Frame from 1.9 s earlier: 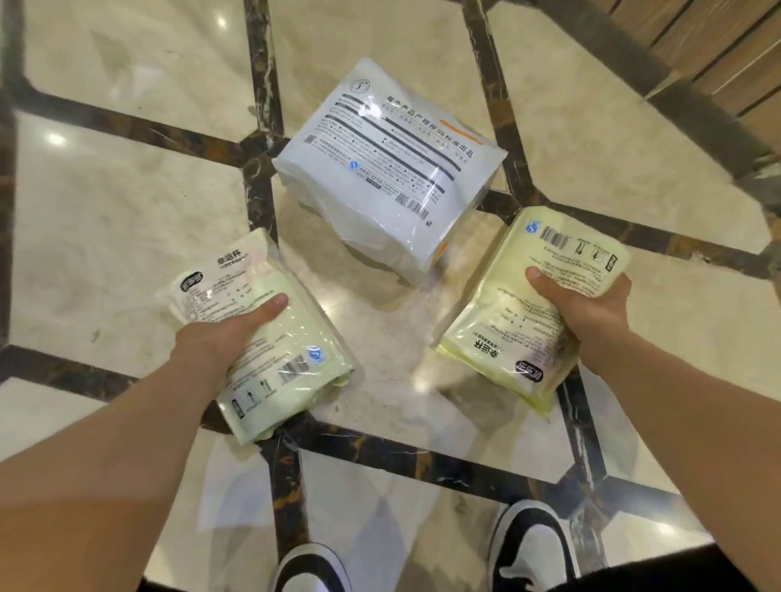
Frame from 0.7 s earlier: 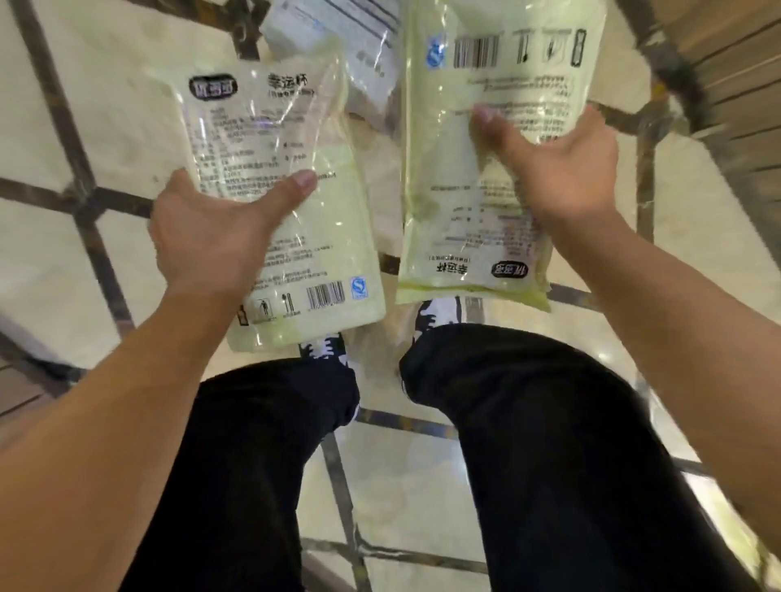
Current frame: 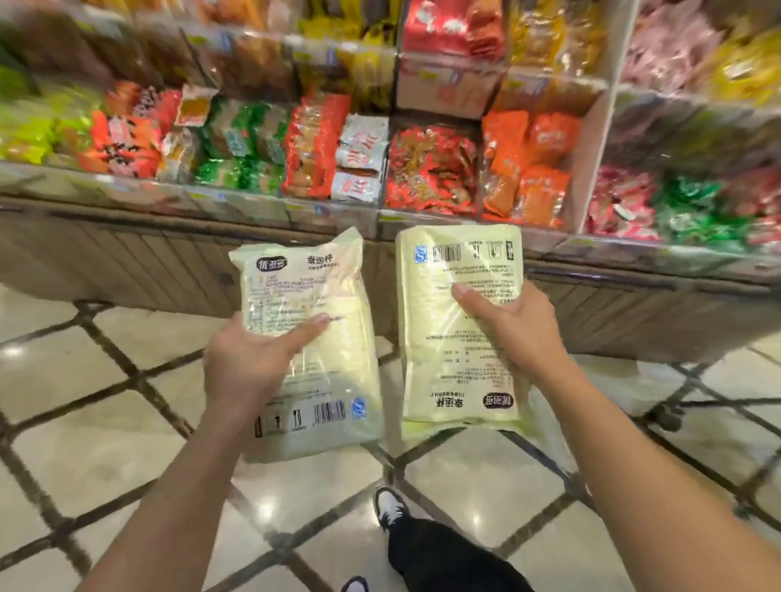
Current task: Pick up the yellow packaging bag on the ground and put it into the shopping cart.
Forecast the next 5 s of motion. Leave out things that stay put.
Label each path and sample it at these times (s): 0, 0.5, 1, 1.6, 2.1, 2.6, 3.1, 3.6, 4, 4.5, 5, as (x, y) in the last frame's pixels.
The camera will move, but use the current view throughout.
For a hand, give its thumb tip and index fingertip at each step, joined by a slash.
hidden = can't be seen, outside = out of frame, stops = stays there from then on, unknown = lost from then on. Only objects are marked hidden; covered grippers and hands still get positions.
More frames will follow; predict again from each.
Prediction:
pale yellow packaging bag: (310, 348) outside hidden outside outside outside outside outside outside outside outside
pale yellow packaging bag: (461, 327) hidden hidden hidden outside outside outside outside outside outside outside
left hand: (324, 317)/(294, 321) outside unknown
right hand: (454, 292)/(466, 287) outside unknown

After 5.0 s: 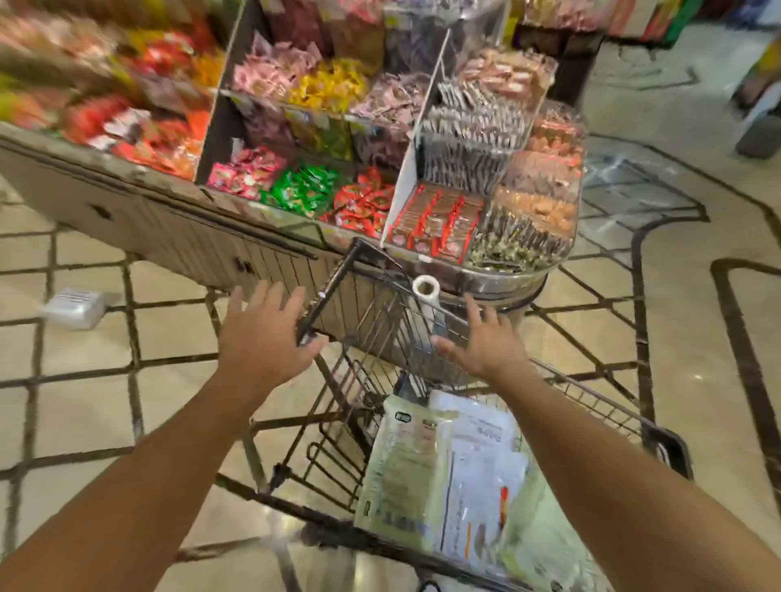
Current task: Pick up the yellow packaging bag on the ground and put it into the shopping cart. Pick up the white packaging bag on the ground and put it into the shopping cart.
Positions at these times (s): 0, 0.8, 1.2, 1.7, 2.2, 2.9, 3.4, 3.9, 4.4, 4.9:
white packaging bag with orange stripe: (76, 308) (76, 308) (76, 308) (76, 308) (76, 308) (76, 308) (76, 308) (76, 307) (89, 314) (30, 256)
left hand: (329, 327)/(302, 276) outside outside outside outside outside outside (52, 288)/(47, 287) (65, 293)/(60, 299) outside
right hand: (428, 332)/(468, 289) outside outside outside outside outside outside/(8, 202) (63, 293)/(95, 285) (75, 295)/(112, 297) (11, 234)/(43, 239)

